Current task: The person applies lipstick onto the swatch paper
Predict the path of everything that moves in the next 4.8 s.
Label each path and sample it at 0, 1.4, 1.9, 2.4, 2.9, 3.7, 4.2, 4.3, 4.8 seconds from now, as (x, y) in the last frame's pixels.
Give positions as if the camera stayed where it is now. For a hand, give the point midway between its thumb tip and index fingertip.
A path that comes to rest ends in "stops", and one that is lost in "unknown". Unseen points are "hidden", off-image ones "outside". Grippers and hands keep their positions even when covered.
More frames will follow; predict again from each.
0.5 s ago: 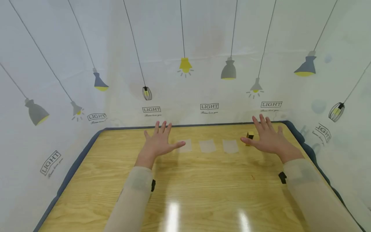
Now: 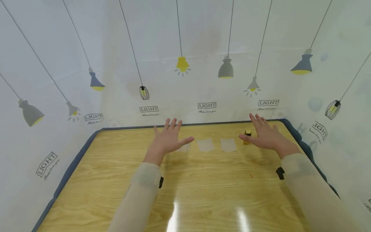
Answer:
gold lipstick tube with red tip: (246, 141) hidden (255, 136) (245, 126) (233, 127) (218, 154) (218, 163) (217, 164) (212, 163)
square gold lipstick cap: (248, 133) (249, 136) (247, 134) (239, 122) (222, 123) (204, 152) (203, 162) (202, 163) (198, 163)
left hand: (188, 127) (247, 137) (244, 133) (234, 122) (219, 121) (206, 149) (210, 160) (209, 161) (204, 161)
right hand: (243, 125) (245, 137) (245, 135) (241, 125) (226, 125) (210, 154) (208, 163) (207, 163) (202, 164)

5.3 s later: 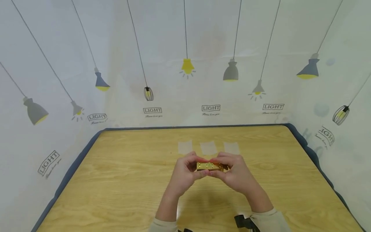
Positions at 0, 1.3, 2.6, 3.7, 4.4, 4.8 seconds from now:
gold lipstick tube with red tip: (217, 166) (213, 166) (213, 164) (214, 161) (215, 158) (216, 157)
square gold lipstick cap: (202, 166) (196, 166) (194, 164) (190, 162) (188, 157) (186, 155)
left hand: (209, 164) (204, 164) (200, 162) (196, 161) (191, 157) (188, 153)
right hand: (206, 167) (203, 167) (206, 164) (208, 162) (208, 159) (209, 157)

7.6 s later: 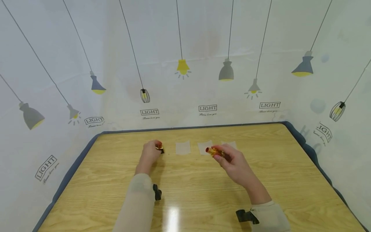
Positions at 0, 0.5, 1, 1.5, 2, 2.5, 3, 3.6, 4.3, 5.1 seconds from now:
gold lipstick tube with red tip: (216, 152) (216, 152) (216, 151) (214, 148) (214, 153) (212, 153) (210, 157) stops
left hand: (163, 146) (160, 145) (170, 136) (209, 147) (208, 145) (208, 146) (209, 148) (207, 145) (205, 143) (207, 145)
right hand: (212, 151) (212, 151) (212, 150) (211, 150) (207, 153) (210, 152) (210, 153) (205, 154) (204, 154) (208, 153)

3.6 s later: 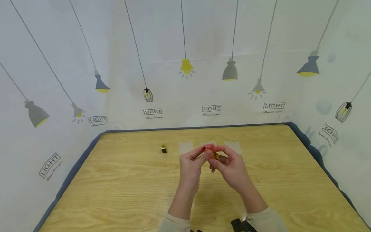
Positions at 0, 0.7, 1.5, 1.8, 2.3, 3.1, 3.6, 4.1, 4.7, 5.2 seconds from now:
gold lipstick tube with red tip: (214, 155) (214, 153) (212, 155) (215, 155) (212, 153) (212, 154) (214, 156) (217, 156) (234, 138) (241, 130)
left hand: (211, 145) (209, 142) (211, 145) (213, 145) (208, 142) (211, 145) (213, 147) (217, 147) (217, 143) (220, 143)
right hand: (208, 154) (208, 154) (211, 152) (214, 153) (210, 153) (212, 152) (213, 153) (217, 154) (234, 135) (242, 126)

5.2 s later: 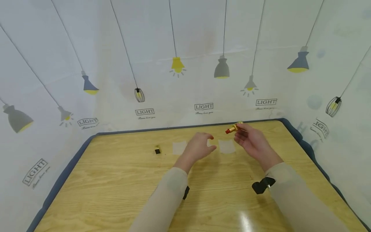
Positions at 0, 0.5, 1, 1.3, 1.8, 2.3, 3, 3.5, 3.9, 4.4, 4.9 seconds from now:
gold lipstick tube with red tip: (234, 128) (232, 133) (230, 139) (230, 140) (227, 143) (226, 144) (224, 145) (225, 144) (225, 144) (225, 143) (230, 139)
left hand: (214, 142) (222, 144) (219, 148) stops
right hand: (235, 124) (231, 128) (230, 134) (229, 135) (226, 137) (225, 139) (223, 139) (223, 139) (225, 139) (225, 138) (228, 134)

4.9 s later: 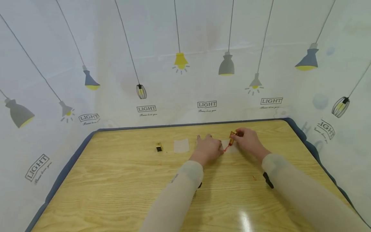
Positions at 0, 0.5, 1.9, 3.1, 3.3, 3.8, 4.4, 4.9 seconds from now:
gold lipstick tube with red tip: (232, 138) (234, 136) (236, 135) (228, 143) (229, 142) (236, 135) (230, 129) (216, 131)
left hand: (221, 149) (221, 148) (221, 148) (221, 150) (221, 149) (221, 149) (215, 143) (202, 143)
right hand: (231, 133) (234, 131) (234, 131) (227, 138) (228, 136) (235, 130) (229, 124) (215, 126)

